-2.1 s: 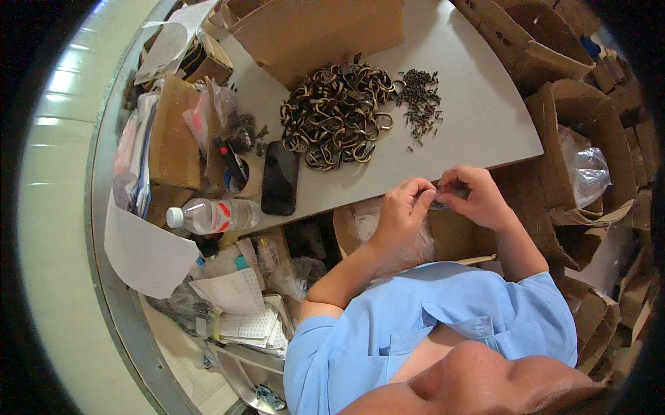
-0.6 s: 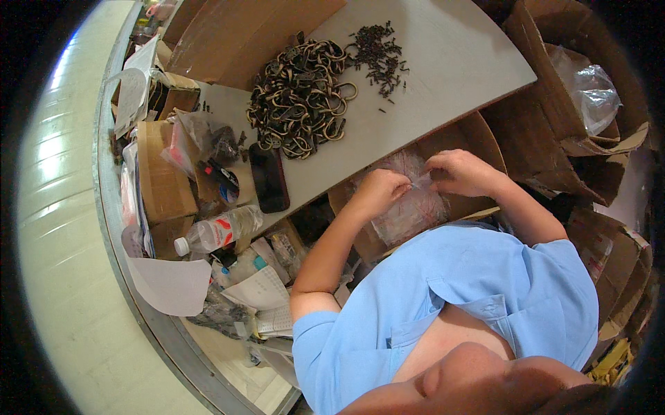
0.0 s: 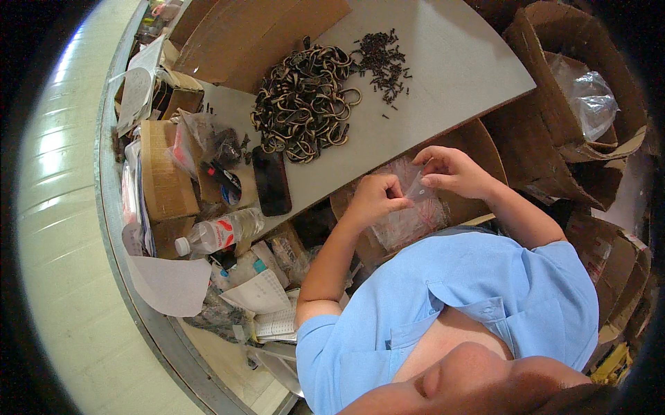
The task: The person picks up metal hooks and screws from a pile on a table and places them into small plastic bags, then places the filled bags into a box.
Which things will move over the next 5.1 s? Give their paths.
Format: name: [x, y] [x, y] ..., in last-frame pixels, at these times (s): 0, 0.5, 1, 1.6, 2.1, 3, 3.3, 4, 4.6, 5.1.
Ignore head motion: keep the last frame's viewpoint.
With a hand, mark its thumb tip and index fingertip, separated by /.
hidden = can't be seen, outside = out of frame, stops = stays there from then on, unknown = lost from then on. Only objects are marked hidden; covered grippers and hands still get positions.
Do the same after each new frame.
small clear plastic bag: [415, 186] [422, 178] [424, 168] [429, 172] [427, 173] [442, 167] [443, 166] [441, 174] [439, 167] [444, 165]
small bunch of dark screws: hidden hidden hidden hidden hidden [409, 71] [421, 83] [422, 111] hidden hidden
left hand: [410, 206]/[395, 200] [415, 196]/[413, 189] [419, 165]/[425, 164] [431, 176]/[423, 177] [404, 155]/[415, 176] [457, 181]/[447, 166] [459, 181]/[448, 167] [454, 174]/[446, 163] [455, 181]/[453, 165] [456, 181]/[450, 167]
right hand: [427, 182]/[417, 165] [434, 171]/[425, 158] [433, 181]/[426, 163] [443, 173]/[435, 164] [451, 199]/[434, 192] [418, 74]/[411, 64] [425, 83]/[421, 76] [429, 109]/[424, 103] [350, 138]/[344, 127] [367, 124]/[357, 119]

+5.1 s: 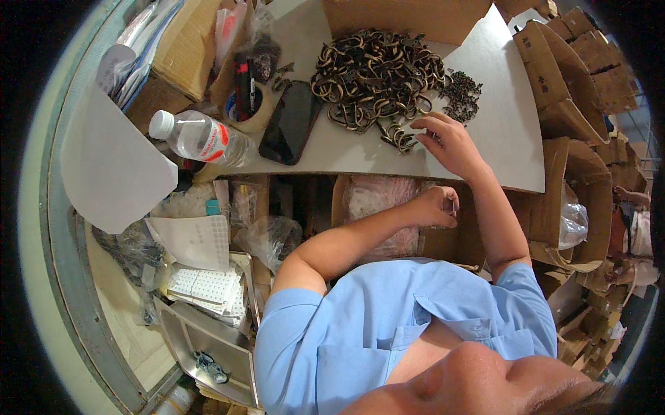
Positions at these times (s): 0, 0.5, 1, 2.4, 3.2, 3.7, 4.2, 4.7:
small clear plastic bag: [449, 206] [448, 205] [447, 204] [452, 209] [437, 10] hidden hidden hidden
small clear plastic bag: hidden hidden hidden hidden hidden [435, 215] [449, 207] [450, 208]
bronze metal hook: [406, 137] [413, 132] [404, 134] [456, 197] [438, 18] hidden hidden hidden
left hand: [453, 225]/[452, 211] [452, 224]/[451, 209] [452, 224]/[454, 206] [452, 203]/[454, 185] outside [429, 223]/[428, 214] [442, 214]/[441, 208] [443, 208]/[440, 201]
right hand: [422, 136]/[417, 126] [426, 136]/[427, 129] [419, 145]/[416, 137] [462, 207]/[468, 201] [488, 177]/[492, 181] [477, 180]/[477, 181] [465, 200]/[469, 194] [459, 205]/[464, 195]

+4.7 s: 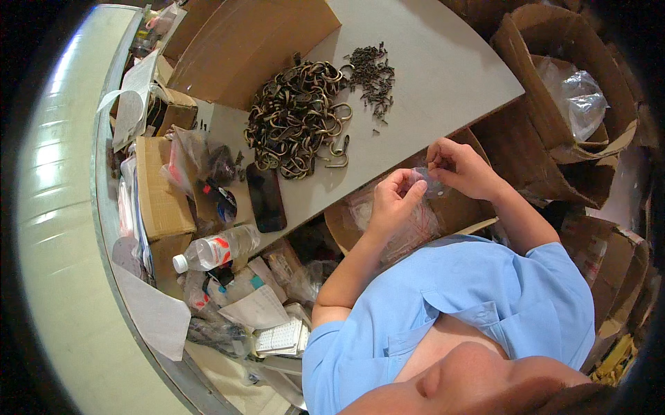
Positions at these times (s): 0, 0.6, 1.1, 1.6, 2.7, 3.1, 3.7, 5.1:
small clear plastic bag: [428, 182] [416, 155] [414, 175] [412, 174] [418, 185] [411, 180] [428, 184] [428, 175]
left hand: [422, 186]/[419, 179] [415, 176]/[421, 175] [420, 183]/[417, 182] [418, 185]/[415, 184] [402, 167]/[410, 177] [401, 177]/[382, 181] [443, 196]/[434, 184] [445, 187]/[437, 174]
right hand: [434, 174]/[433, 161] [428, 190]/[418, 179] [429, 187]/[423, 171] [428, 184]/[423, 168] [436, 210]/[421, 202] [463, 191]/[437, 193] [406, 107]/[395, 92] [352, 149]/[344, 145]

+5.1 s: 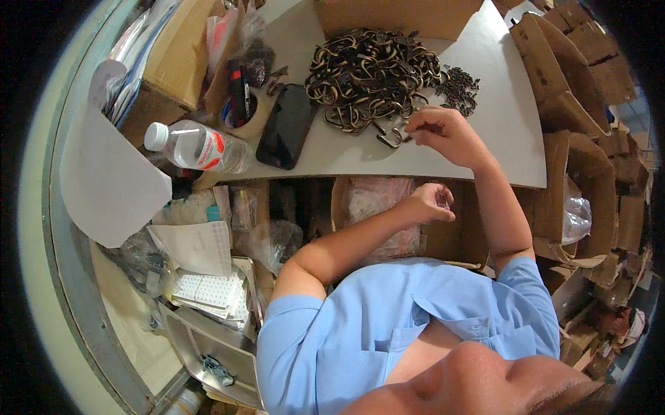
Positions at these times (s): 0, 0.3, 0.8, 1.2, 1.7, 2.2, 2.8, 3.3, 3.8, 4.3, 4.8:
small clear plastic bag: hidden hidden hidden hidden hidden hidden hidden hidden [432, 205] [462, 190] [463, 189]
bronze metal hook: [394, 139] [387, 136] [442, 182] [440, 199] [445, 198] [451, 209] hidden hidden hidden hidden hidden
left hand: [453, 219]/[449, 204] [456, 219]/[455, 202] [458, 208]/[452, 189] [449, 209]/[451, 184] [452, 216]/[455, 185] [453, 195]/[447, 196] [491, 73]/[489, 75] [428, 213]/[429, 204] [433, 209]/[429, 205] [455, 193]/[462, 193] [456, 202]/[456, 200]
right hand: [416, 139]/[409, 130] [389, 145]/[384, 130] [444, 168]/[444, 165] [450, 197]/[450, 188] [457, 212]/[458, 204] [461, 206]/[462, 200] [486, 194]/[485, 196] [479, 196]/[479, 199] [474, 202]/[477, 200] [459, 205]/[464, 200] [456, 209]/[463, 208]

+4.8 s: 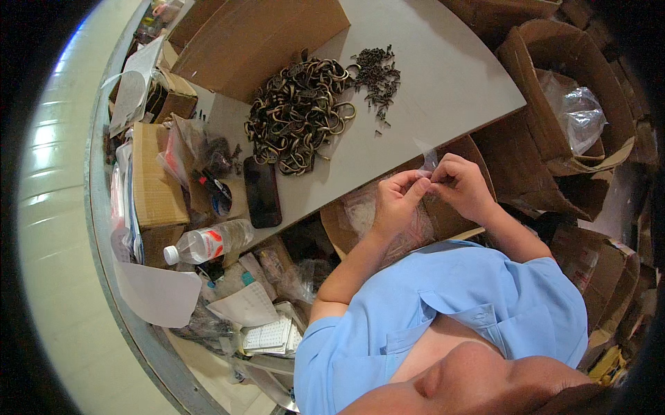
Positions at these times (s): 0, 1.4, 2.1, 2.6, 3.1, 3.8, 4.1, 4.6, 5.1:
small clear plastic bag: [428, 163] [423, 190] [412, 184] [428, 178] [422, 175] [431, 177] [433, 175] [425, 173] [402, 174]
bronze metal hook: [345, 111] [345, 111] [345, 111] [345, 111] [345, 111] [344, 123] [339, 117] [350, 120] [394, 168]
small bunch of dark screws: hidden hidden hidden [389, 118] [402, 151] hidden hidden hidden hidden
left hand: [426, 181]/[428, 176] [397, 163]/[418, 181] [435, 193]/[415, 167] [444, 189]/[436, 174] [438, 188]/[435, 176] [448, 193]/[441, 180] [446, 191]/[441, 178] [443, 188]/[435, 172] [421, 174]/[411, 161]
right hand: [431, 186]/[438, 181] [443, 224]/[428, 206] [429, 187]/[416, 185] [396, 122]/[392, 115] [404, 150]/[401, 145] [344, 119]/[358, 111] [335, 117]/[341, 106] [357, 112]/[350, 104] [400, 150]/[398, 146]

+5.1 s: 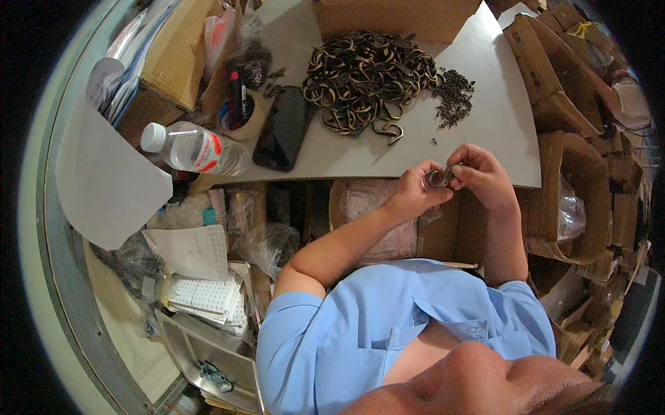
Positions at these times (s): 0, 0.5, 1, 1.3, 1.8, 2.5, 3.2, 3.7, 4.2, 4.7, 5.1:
small clear plastic bag: [434, 187] [437, 203] [447, 206] [437, 172] hidden hidden hidden hidden hidden hidden hidden
small clear plastic bag: hidden hidden hidden hidden hidden [450, 206] [466, 193] [453, 193] [454, 199] stops
bronze metal hook: [442, 178] [437, 199] [446, 202] [431, 173] hidden hidden hidden hidden hidden hidden hidden
left hand: [454, 196]/[447, 180] [453, 210]/[456, 181] [446, 192]/[444, 192] [441, 137]/[433, 142] [458, 194]/[454, 187] [437, 202]/[435, 204] [459, 205]/[457, 197] [448, 195]/[454, 194] [451, 198]/[450, 199] stops
right hand: [456, 167]/[454, 163] [450, 210]/[449, 199] [455, 201]/[458, 194] [474, 193]/[478, 192] [476, 191]/[477, 192] [456, 212]/[459, 194] [458, 209]/[466, 205] [459, 209]/[462, 196] [457, 213]/[467, 191] [464, 208]/[470, 197] [466, 207]/[472, 199]

